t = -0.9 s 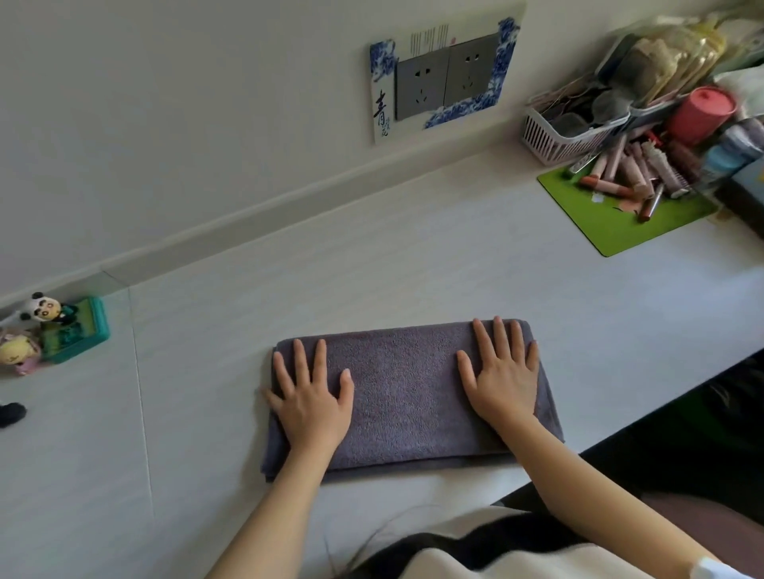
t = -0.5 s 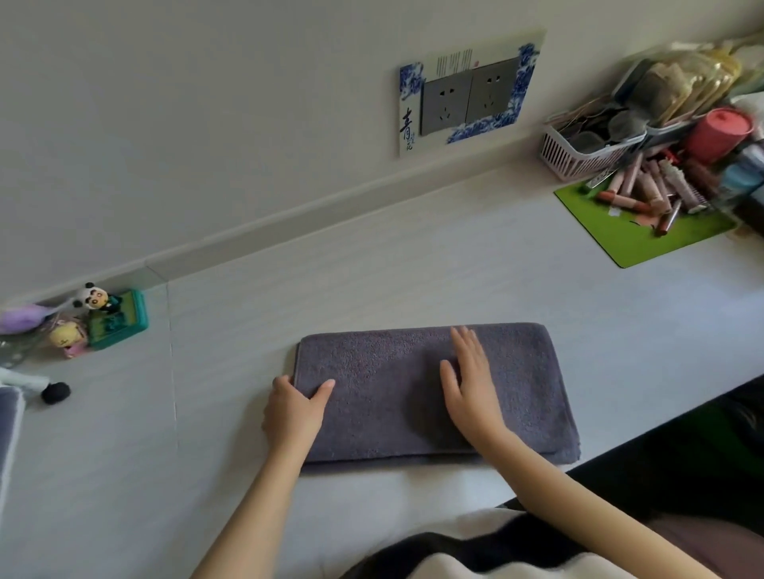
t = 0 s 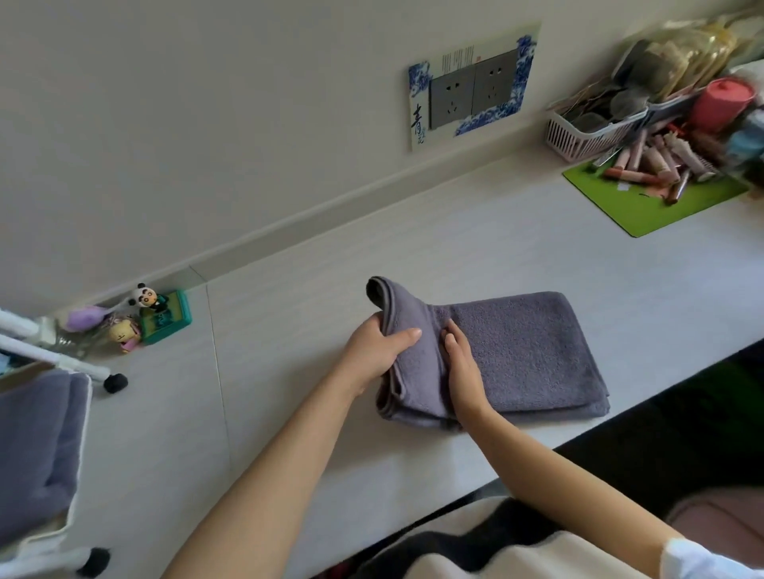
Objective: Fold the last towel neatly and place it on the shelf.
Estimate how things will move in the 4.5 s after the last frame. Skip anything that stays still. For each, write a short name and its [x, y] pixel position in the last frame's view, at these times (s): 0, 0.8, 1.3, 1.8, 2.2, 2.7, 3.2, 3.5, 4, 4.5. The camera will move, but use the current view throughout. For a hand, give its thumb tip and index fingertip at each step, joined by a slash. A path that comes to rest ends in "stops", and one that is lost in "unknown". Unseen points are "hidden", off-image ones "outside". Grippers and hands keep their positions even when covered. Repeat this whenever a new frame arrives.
purple-gray towel: [483, 356] [527, 348] [536, 357] [538, 359] [459, 379] [144, 423] outside outside outside outside
left hand: [418, 329]/[407, 321] [599, 333]/[570, 322] [545, 334]/[518, 306] [499, 330]/[460, 312] [426, 367]/[426, 378] [100, 435]/[103, 433] outside outside outside outside
right hand: [440, 335]/[440, 321] [633, 345]/[589, 353] [585, 330]/[578, 300] [563, 347]/[580, 305] [476, 351]/[483, 348] [188, 375]/[186, 345] [23, 350]/[48, 351] outside/[10, 345] [12, 386]/[22, 361] [14, 383]/[34, 358]

